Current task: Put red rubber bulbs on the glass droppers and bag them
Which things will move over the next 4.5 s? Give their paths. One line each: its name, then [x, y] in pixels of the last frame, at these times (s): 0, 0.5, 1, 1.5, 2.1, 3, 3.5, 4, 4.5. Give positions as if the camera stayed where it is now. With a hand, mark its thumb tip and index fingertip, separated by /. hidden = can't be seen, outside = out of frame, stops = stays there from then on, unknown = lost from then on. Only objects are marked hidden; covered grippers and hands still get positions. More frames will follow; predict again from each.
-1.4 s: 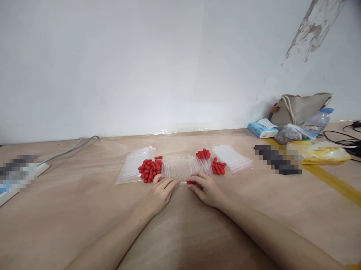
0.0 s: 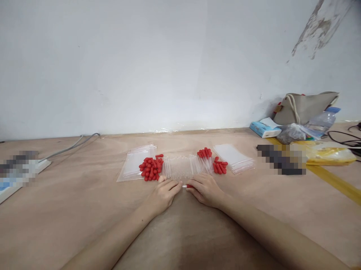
red rubber bulb: [190, 186] [197, 175] [209, 144] [211, 153] stops
clear glass dropper tube: [182, 187] [186, 183] [210, 160] [212, 166] [212, 166] hidden hidden hidden hidden
red rubber bulb: hidden hidden hidden [219, 160] [219, 158] [202, 180] [205, 175] [195, 177] [193, 181]
clear glass dropper tube: hidden hidden hidden hidden hidden hidden [180, 166] [183, 178] [184, 181]
left hand: [177, 188]/[184, 186] [182, 194]/[187, 184] [180, 188]/[184, 183] [180, 189]/[183, 186] [179, 189]/[184, 187] [192, 161]/[188, 161] [184, 167]/[183, 169] [174, 182]/[182, 179] [174, 184]/[184, 181]
right hand: [188, 189]/[185, 185] [192, 178]/[190, 169] [205, 146]/[206, 145] [217, 149]/[221, 152] [216, 152]/[219, 156] [203, 182]/[199, 181] [206, 177]/[201, 175] [194, 180]/[189, 177] [194, 184]/[189, 182]

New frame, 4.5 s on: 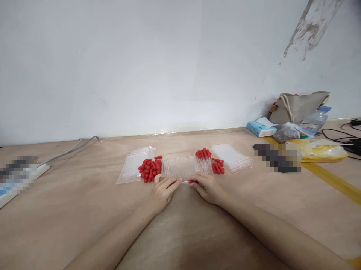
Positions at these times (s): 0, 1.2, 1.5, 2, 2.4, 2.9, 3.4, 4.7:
red rubber bulb: [192, 181] [190, 181] [206, 159] [208, 146] [208, 152] stops
clear glass dropper tube: [183, 181] [183, 182] [194, 170] [211, 162] [211, 166] [211, 166] hidden hidden
red rubber bulb: hidden hidden hidden hidden [216, 160] [216, 158] [224, 148] [203, 186]
left hand: [173, 185]/[183, 181] [180, 189]/[187, 182] [179, 185]/[181, 176] [179, 186]/[182, 182] [180, 187]/[183, 183] [180, 186]/[183, 186] [180, 184]/[181, 184] [191, 155]/[190, 158]
right hand: [193, 184]/[188, 182] [188, 186]/[185, 182] [205, 158]/[204, 156] [203, 149]/[206, 147] [212, 153]/[216, 155] [214, 160]/[212, 157] [219, 148]/[217, 147] [204, 188]/[199, 187]

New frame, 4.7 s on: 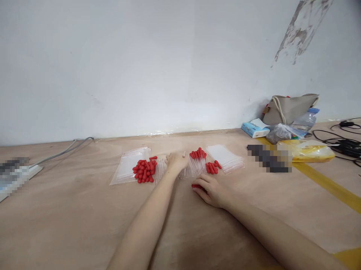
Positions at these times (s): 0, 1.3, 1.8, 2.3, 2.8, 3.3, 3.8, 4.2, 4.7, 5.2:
red rubber bulb: [196, 186] [186, 186] [186, 190] [187, 185] [185, 188] [190, 177] [199, 144] [199, 150] [204, 154] [204, 154]
clear glass dropper tube: [185, 156] [178, 187] [179, 190] [178, 185] [178, 189] [181, 184] [200, 159] [204, 166] [206, 167] hidden
left hand: [186, 156]/[184, 159] [169, 192]/[178, 189] [171, 194]/[180, 191] [172, 189]/[175, 184] [173, 191]/[175, 190] [176, 192]/[179, 186] [176, 193]/[180, 190] [176, 193]/[179, 191] [181, 168]/[179, 168] [190, 158]/[184, 160]
right hand: [197, 188]/[192, 188] [187, 188]/[182, 188] [187, 191]/[184, 191] [186, 187]/[186, 185] [183, 190]/[184, 189] [188, 180]/[187, 172] [193, 144]/[197, 145] [195, 147]/[198, 145] [216, 157]/[221, 161] [216, 160]/[221, 163]

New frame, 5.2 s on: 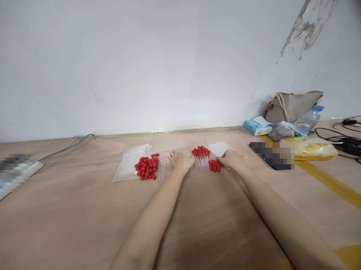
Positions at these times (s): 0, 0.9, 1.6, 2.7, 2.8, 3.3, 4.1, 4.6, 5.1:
red rubber bulb: [220, 160] [188, 165] [184, 179] [184, 183] [185, 181] [186, 184] [191, 167] [198, 148] [201, 152]
clear glass dropper tube: hidden [171, 180] [173, 181] [176, 185] [176, 183] [176, 185] [179, 178] [200, 163] [203, 165]
left hand: [192, 155]/[185, 157] [169, 184]/[171, 181] [170, 185]/[172, 183] [173, 188]/[176, 186] [172, 186]/[175, 183] [171, 189]/[174, 187] [175, 190]/[178, 185] stops
right hand: [218, 158]/[223, 161] [191, 162]/[192, 164] [184, 182]/[179, 180] [183, 186]/[180, 185] [183, 183]/[182, 182] [182, 186]/[183, 186] [185, 172]/[187, 168] [195, 150]/[197, 146] [215, 156]/[214, 156]

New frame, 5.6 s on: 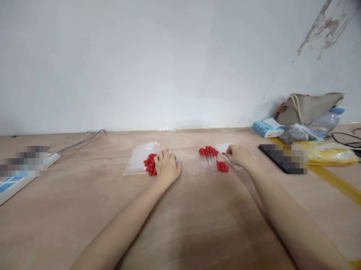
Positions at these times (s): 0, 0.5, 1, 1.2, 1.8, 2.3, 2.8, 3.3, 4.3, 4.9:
red rubber bulb: [225, 154] [196, 165] [193, 168] [191, 172] [189, 175] [188, 179] [189, 181] [189, 174] [218, 153] [218, 153]
clear glass dropper tube: hidden hidden [184, 158] [179, 175] [180, 177] [181, 180] [182, 182] [181, 178] [216, 164] hidden
left hand: [179, 161]/[176, 160] [180, 158]/[176, 158] [183, 161]/[182, 162] [175, 176]/[176, 177] [175, 178]/[179, 177] [174, 182]/[181, 180] [176, 183]/[183, 182] [179, 182]/[184, 178] [180, 182]/[182, 180] [176, 160]/[172, 159]
right hand: [227, 155]/[227, 155] [197, 166]/[197, 167] [195, 170]/[191, 169] [192, 174]/[189, 173] [190, 177]/[185, 176] [189, 181]/[186, 180] [188, 184]/[186, 182] [185, 178]/[183, 174] [216, 146]/[219, 149] [219, 159]/[220, 161]

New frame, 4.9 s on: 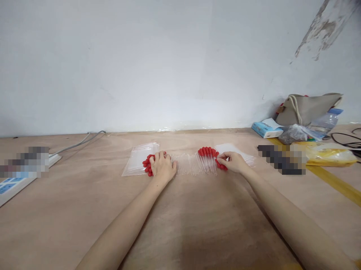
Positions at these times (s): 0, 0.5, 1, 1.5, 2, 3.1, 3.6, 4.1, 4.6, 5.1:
red rubber bulb: [219, 164] [220, 163] [220, 161] [213, 152] [192, 179] [190, 185] [193, 177] [213, 145] [215, 153] [215, 153]
clear glass dropper tube: hidden hidden [179, 152] [180, 177] [183, 179] [184, 185] [184, 182] [212, 159] [214, 165] hidden
left hand: [176, 161]/[171, 160] [172, 159]/[168, 160] [177, 154]/[175, 157] [178, 181]/[180, 177] [180, 182]/[180, 181] [181, 186]/[184, 185] [183, 187]/[186, 182] [180, 183]/[184, 179] [182, 175]/[181, 177] [191, 157]/[185, 157]
right hand: [218, 160]/[219, 162] [220, 159]/[221, 159] [220, 157]/[221, 156] [211, 156]/[212, 155] [193, 181]/[188, 178] [189, 187]/[189, 186] [188, 182]/[186, 175] [209, 144]/[207, 144] [220, 159]/[221, 161] [219, 163]/[219, 163]

